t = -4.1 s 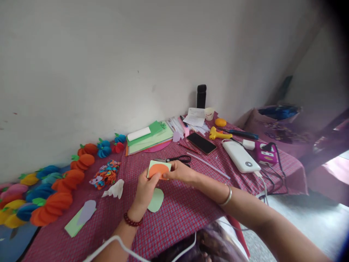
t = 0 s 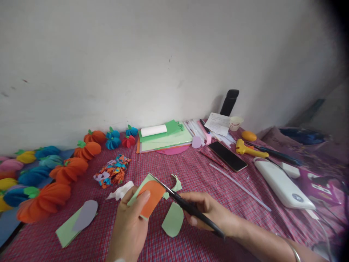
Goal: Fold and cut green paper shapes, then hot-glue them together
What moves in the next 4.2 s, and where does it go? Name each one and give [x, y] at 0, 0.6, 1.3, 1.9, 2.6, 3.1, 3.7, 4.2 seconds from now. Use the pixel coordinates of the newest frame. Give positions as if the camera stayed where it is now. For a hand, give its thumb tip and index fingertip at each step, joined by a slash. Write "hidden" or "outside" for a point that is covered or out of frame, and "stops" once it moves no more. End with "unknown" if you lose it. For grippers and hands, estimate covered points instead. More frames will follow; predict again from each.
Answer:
black-handled scissors: [185, 204] [189, 205] [188, 207] [191, 207] [189, 208] [189, 207] [189, 209] [195, 210]
orange paper template: [151, 197] [157, 201] [154, 204] [162, 206] [160, 206] [161, 205] [158, 207] [159, 209]
folded light green paper: [145, 188] [150, 191] [147, 193] [155, 195] stops
left hand: [150, 192]/[146, 193] [156, 202]/[157, 206] [151, 199]/[150, 195] [162, 199]/[159, 198] [162, 200]/[160, 200] [163, 198]/[159, 192] [161, 202]/[161, 200] [163, 203]/[159, 198]
right hand: [188, 226]/[174, 205] [197, 226]/[176, 203] [200, 228]/[176, 211] [205, 232]/[176, 204] [202, 230]/[176, 207] [203, 230]/[177, 206] [202, 233]/[178, 210] [206, 235]/[182, 209]

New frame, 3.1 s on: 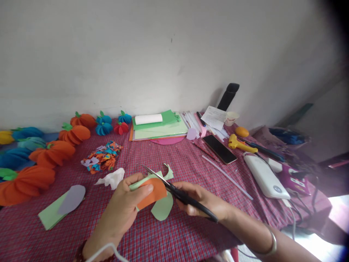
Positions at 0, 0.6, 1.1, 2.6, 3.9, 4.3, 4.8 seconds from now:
black-handled scissors: [180, 194] [180, 197] [185, 198] [196, 191] [197, 165] [194, 167] [203, 165]
orange paper template: [152, 192] [149, 194] [149, 195] [161, 187] [146, 167] [167, 197] [170, 184]
folded light green paper: [146, 182] [143, 183] [146, 183] [161, 176] [143, 158] [166, 186] [169, 173]
left hand: [154, 185]/[151, 180] [152, 189]/[152, 187] [154, 190]/[150, 185] [166, 182]/[164, 175] [154, 165]/[152, 164] [172, 193]/[174, 194] [172, 175]/[173, 175]
right hand: [192, 216]/[167, 193] [191, 218]/[168, 196] [194, 220]/[172, 196] [199, 209]/[184, 191] [200, 176]/[192, 161] [188, 176]/[182, 166] [174, 187]/[175, 186]

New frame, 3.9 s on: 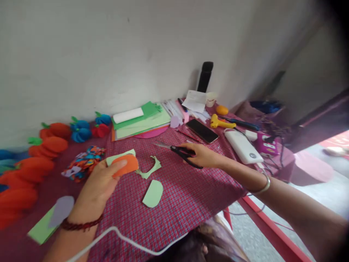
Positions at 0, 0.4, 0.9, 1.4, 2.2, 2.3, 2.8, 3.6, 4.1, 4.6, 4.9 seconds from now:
black-handled scissors: [179, 151] [172, 154] [180, 150] [180, 150] [170, 155] [170, 155] [176, 153] [156, 164] [154, 163] [151, 165] [150, 166]
orange paper template: [125, 164] [149, 187] [152, 174] [151, 167] [118, 163] [113, 163] [99, 164] [115, 165] [128, 168] stops
folded light green paper: [120, 157] [146, 177] [150, 165] [150, 159] [119, 155] [114, 154] [98, 157] [115, 157] [129, 158] stops
left hand: [133, 161]/[131, 160] [153, 183]/[155, 183] [152, 166]/[155, 165] [155, 168]/[153, 163] [120, 161]/[119, 159] [116, 161]/[114, 159] [101, 160]/[97, 160] [116, 162]/[110, 160] [130, 164]/[125, 163] [132, 165]/[127, 165] [132, 165]/[128, 165]
right hand: [183, 160]/[175, 149] [169, 163]/[164, 156] [156, 176]/[158, 175] [155, 172]/[158, 171] [182, 159]/[174, 150] [183, 160]/[175, 150] [184, 156]/[180, 142] [169, 174]/[153, 174] [164, 180]/[146, 171] [160, 182]/[145, 171] [159, 185]/[146, 171]

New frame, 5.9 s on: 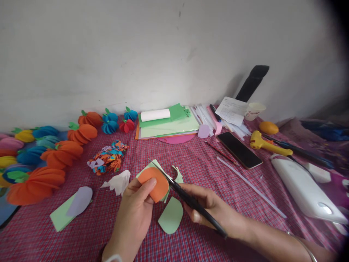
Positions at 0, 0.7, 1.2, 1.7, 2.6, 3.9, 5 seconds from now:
black-handled scissors: [188, 198] [191, 198] [191, 197] [193, 198] [196, 198] [197, 199] [198, 202]
orange paper template: [154, 183] [162, 187] [161, 189] [164, 191] [163, 195] [162, 200] [163, 203]
folded light green paper: [155, 169] [161, 173] [161, 173] [164, 174] [164, 178] [165, 183] [166, 186]
left hand: [158, 179]/[154, 177] [166, 185]/[164, 182] [166, 186]/[164, 184] [167, 186]/[166, 183] [167, 190]/[167, 185] [166, 197]/[167, 194] [168, 201]/[167, 199]
right hand: [193, 221]/[174, 192] [202, 224]/[176, 189] [202, 223]/[178, 190] [201, 226]/[177, 188] [211, 226]/[181, 191] [213, 226]/[181, 193] [221, 235]/[185, 201]

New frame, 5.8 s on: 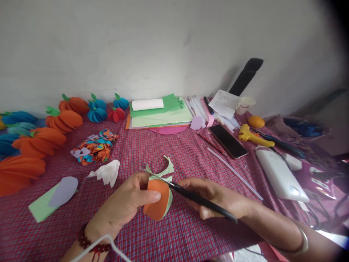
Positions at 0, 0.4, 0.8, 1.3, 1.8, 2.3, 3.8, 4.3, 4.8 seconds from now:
black-handled scissors: [190, 194] [192, 195] [196, 194] [198, 194] [199, 193] [190, 155] [192, 158] stops
orange paper template: [156, 199] [156, 200] [160, 199] [162, 198] [163, 198] hidden [165, 191] [163, 193] [165, 196]
folded light green paper: [161, 181] [162, 181] [166, 183] [167, 183] [168, 184] [159, 177] [164, 194] stops
left hand: [161, 197]/[161, 199] [160, 198]/[163, 200] [163, 199]/[167, 197] [164, 200]/[164, 200] [165, 200]/[166, 201] [160, 179]/[164, 178] [162, 184]/[164, 166] [163, 186]/[167, 171] [164, 180]/[165, 175]
right hand: [205, 222]/[175, 195] [205, 221]/[176, 194] [208, 219]/[180, 192] [209, 216]/[183, 192] [208, 215]/[185, 193] [197, 166]/[190, 152] [168, 183]/[169, 181] [165, 184]/[168, 181] [161, 186]/[164, 184]

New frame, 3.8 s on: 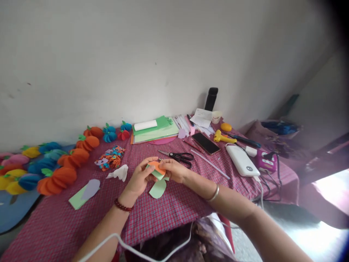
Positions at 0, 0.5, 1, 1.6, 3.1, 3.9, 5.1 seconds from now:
orange paper template: [156, 167] [158, 168] [160, 169] [159, 168] [150, 134] stops
folded light green paper: [158, 174] [158, 176] [157, 177] [159, 177] [144, 164] [156, 165] [153, 159]
left hand: [156, 166]/[157, 158] [156, 168]/[159, 162] [157, 165]/[158, 164] [160, 171]/[159, 170] [144, 161]/[142, 157] [152, 162]/[150, 170] [154, 166]/[151, 169]
right hand: [159, 166]/[161, 168] [158, 168]/[161, 169] [156, 170]/[159, 172] [158, 170]/[161, 171] [151, 135]/[151, 131] [156, 164]/[160, 162] [159, 161]/[161, 162]

